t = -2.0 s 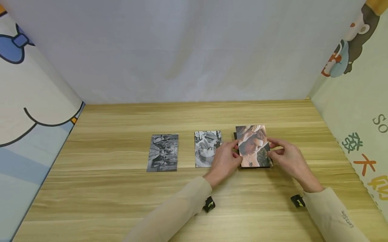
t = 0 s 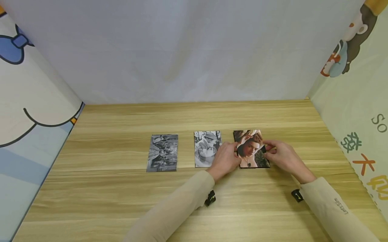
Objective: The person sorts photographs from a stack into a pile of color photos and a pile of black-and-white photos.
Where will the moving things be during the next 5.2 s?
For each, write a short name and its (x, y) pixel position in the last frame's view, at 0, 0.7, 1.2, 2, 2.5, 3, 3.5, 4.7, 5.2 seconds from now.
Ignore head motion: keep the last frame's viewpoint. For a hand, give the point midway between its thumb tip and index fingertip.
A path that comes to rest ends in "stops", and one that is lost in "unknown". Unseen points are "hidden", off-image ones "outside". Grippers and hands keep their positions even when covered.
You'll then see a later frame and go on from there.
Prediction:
left hand: (232, 150) (232, 154) (236, 148) (230, 142) (216, 140) (203, 141) (198, 143) (199, 145) (201, 146)
right hand: (257, 146) (256, 147) (258, 145) (259, 136) (252, 136) (239, 140) (227, 142) (215, 144) (213, 146)

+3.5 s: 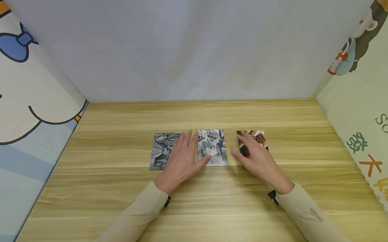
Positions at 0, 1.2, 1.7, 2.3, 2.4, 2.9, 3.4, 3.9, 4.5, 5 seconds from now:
left hand: (200, 142) (202, 144) (204, 145) (203, 145) (203, 144) (201, 143) (198, 142) (196, 143) (194, 142) (192, 142)
right hand: (230, 141) (218, 143) (216, 145) (215, 144) (216, 144) (217, 143) (219, 142) (222, 144) (223, 141) (222, 140)

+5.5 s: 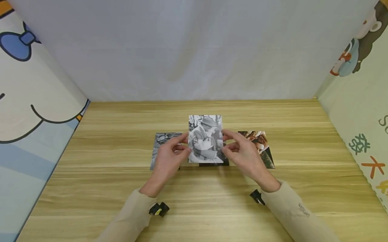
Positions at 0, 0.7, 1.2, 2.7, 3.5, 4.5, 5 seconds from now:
black-and-white photo of a person in a hat: (206, 138) (195, 138) (186, 138) (166, 144) (165, 147) stops
left hand: (187, 140) (176, 139) (169, 140) (151, 142) (151, 144) (152, 144) (153, 146)
right hand: (218, 140) (208, 138) (200, 139) (180, 140) (178, 143) stops

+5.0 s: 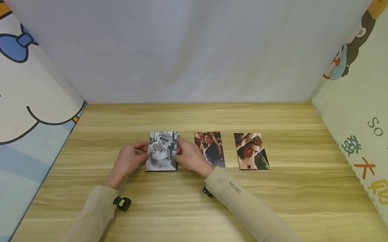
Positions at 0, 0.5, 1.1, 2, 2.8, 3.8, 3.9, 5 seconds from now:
left hand: (150, 147) (151, 148) (151, 149) (151, 143) (166, 141) (193, 143) (195, 143) (199, 148)
right hand: (175, 146) (175, 150) (176, 152) (180, 142) (198, 148) (217, 145) stops

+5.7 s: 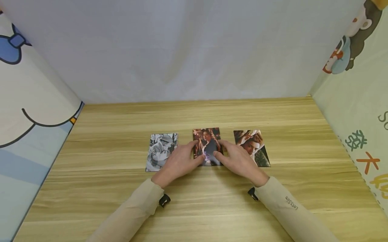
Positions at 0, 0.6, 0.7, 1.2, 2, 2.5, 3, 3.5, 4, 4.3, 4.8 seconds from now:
color photo of a woman in a dark jacket: (207, 146) (208, 145) (208, 144) (207, 143) (207, 141) (208, 141) (210, 139) (214, 137) (220, 137) (225, 136) (233, 135)
left hand: (198, 147) (197, 144) (196, 143) (193, 143) (192, 143) (192, 143) (191, 142) (195, 143) (202, 143) (206, 142) (213, 141)
right hand: (212, 145) (213, 144) (213, 143) (215, 143) (218, 141) (220, 140) (222, 139) (227, 140) (232, 139) (237, 139) (243, 137)

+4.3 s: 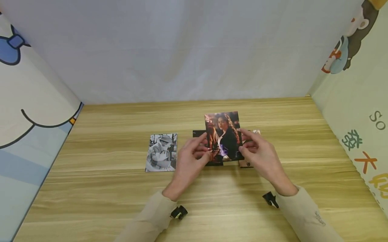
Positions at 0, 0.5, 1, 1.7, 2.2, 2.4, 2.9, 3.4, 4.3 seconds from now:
color photo of a woman in a dark jacket: (224, 136) (232, 135) (239, 135) (247, 136) (252, 137) (253, 137) (254, 139) (254, 140) (253, 144)
left hand: (205, 142) (212, 141) (219, 140) (226, 141) (231, 140) (232, 141) (233, 142) (234, 143) (234, 145)
right hand: (235, 139) (242, 137) (249, 136) (256, 136) (261, 137) (261, 136) (261, 137) (262, 138) (260, 141)

